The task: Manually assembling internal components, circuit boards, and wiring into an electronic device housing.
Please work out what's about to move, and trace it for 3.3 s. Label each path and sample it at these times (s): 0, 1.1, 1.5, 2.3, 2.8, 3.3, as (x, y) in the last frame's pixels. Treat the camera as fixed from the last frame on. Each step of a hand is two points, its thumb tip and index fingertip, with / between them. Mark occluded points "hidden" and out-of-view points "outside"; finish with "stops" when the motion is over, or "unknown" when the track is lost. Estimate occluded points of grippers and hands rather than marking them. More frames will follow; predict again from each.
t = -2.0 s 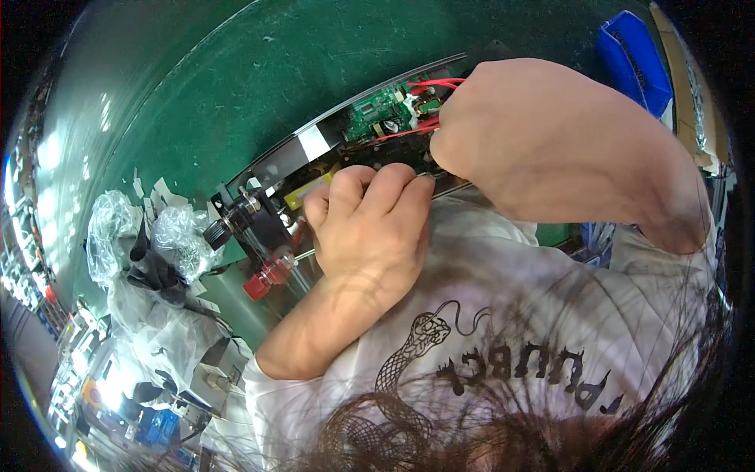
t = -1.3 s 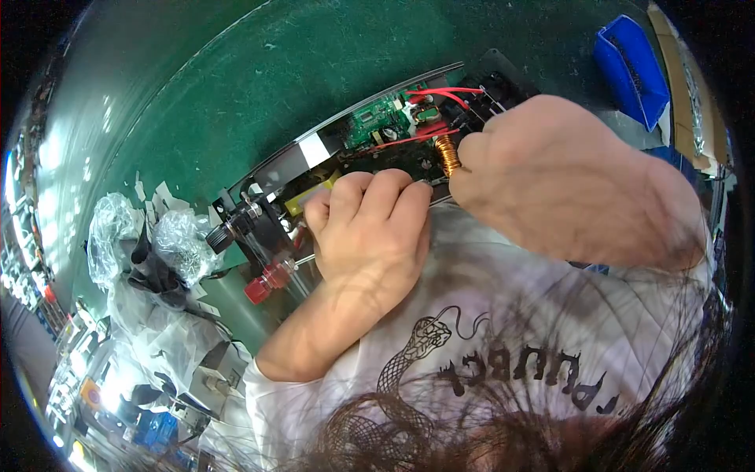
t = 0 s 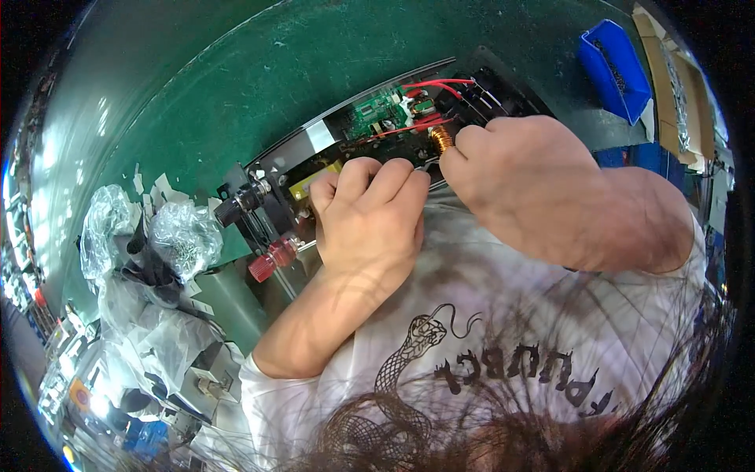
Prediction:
left hand: (409, 201)/(416, 185) (422, 198)/(420, 169) stops
right hand: (486, 189)/(482, 180) (499, 191)/(497, 180) (507, 195)/(510, 183) (507, 208)/(500, 184) (511, 211)/(502, 188) (507, 208)/(496, 181)

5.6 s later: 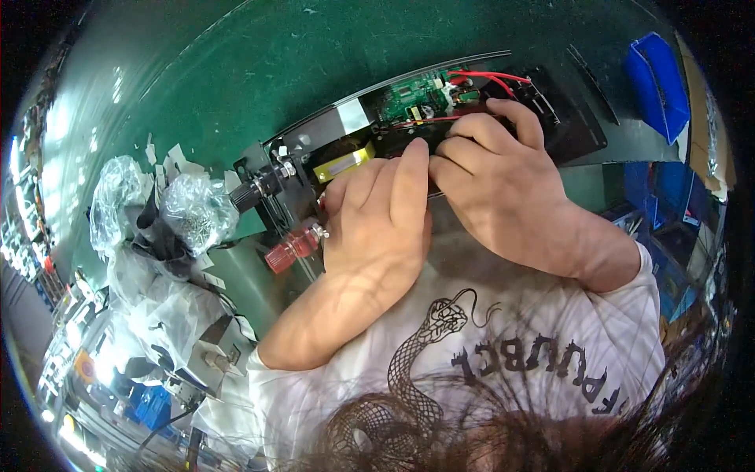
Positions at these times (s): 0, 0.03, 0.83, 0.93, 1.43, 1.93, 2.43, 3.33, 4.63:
open black electronic device housing with circuit board: (401, 142) (401, 142) (404, 141) (408, 138) (411, 143) (407, 137) (402, 118) (406, 97) (397, 121)
left hand: (411, 202)/(422, 146) (414, 203)/(423, 147) (431, 210)/(432, 157) (435, 211)/(437, 160) (432, 209)/(437, 161) (423, 214)/(441, 162) (423, 186)/(429, 143) (438, 166)/(442, 138) (333, 248)/(339, 260)
right hand: (459, 188)/(439, 165) (458, 186)/(439, 165) (505, 195)/(499, 164) (503, 202)/(497, 172) (499, 208)/(501, 186) (492, 191)/(495, 170) (489, 167)/(492, 149) (483, 126)/(494, 118) (429, 266)/(424, 261)

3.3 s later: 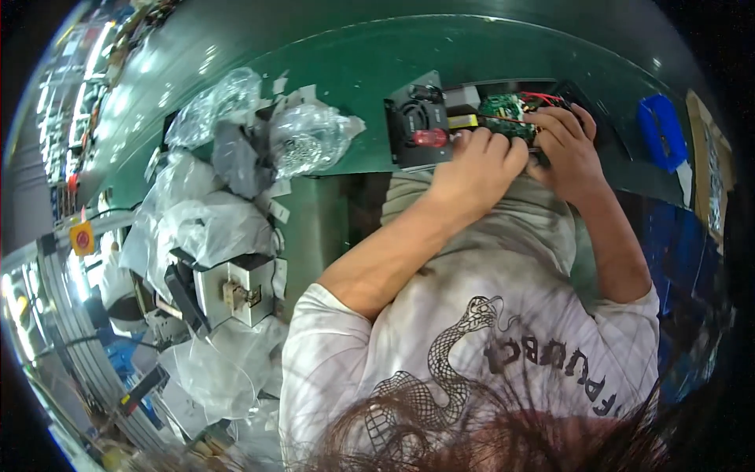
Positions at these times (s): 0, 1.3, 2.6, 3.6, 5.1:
open black electronic device housing with circuit board: (490, 123) (486, 126) (486, 126) (487, 107) hidden
left hand: (503, 168)/(510, 147) (412, 200)/(411, 213) (446, 193)/(450, 203) (453, 199)/(457, 204) (466, 190)/(466, 191)
right hand: (536, 156)/(544, 148) (480, 238)/(482, 225) (472, 182)/(467, 171) (478, 173)/(479, 157) (366, 39)/(339, 15)

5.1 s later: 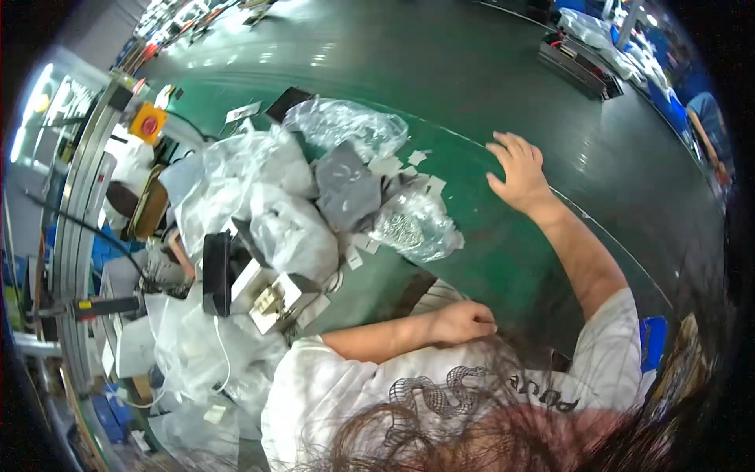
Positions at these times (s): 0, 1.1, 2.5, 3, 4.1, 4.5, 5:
gray cloth: (346, 189) (434, 217) (425, 230) (422, 211) (350, 193) stops
left hand: (493, 329)/(489, 328) (420, 208)/(429, 196) (426, 222)/(425, 203) (402, 207)/(398, 206) (427, 240)/(424, 202) (469, 272)/(476, 247) (476, 283)/(489, 261)
right hand: (494, 174)/(491, 143) (438, 239)/(444, 226) (436, 250)/(443, 214) (436, 239)/(444, 211) (451, 216)/(467, 195) (595, 263)/(599, 261) (644, 314)/(644, 313)

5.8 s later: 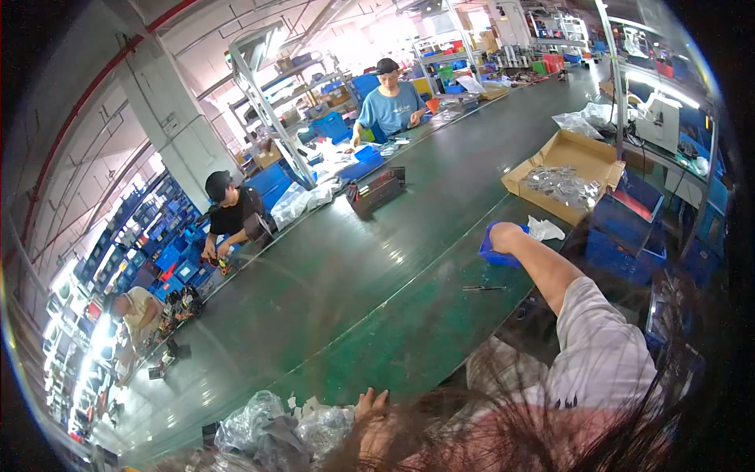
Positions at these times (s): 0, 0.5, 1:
right hand: (494, 245)/(494, 242) (491, 235)/(493, 232) (477, 223)/(478, 220)

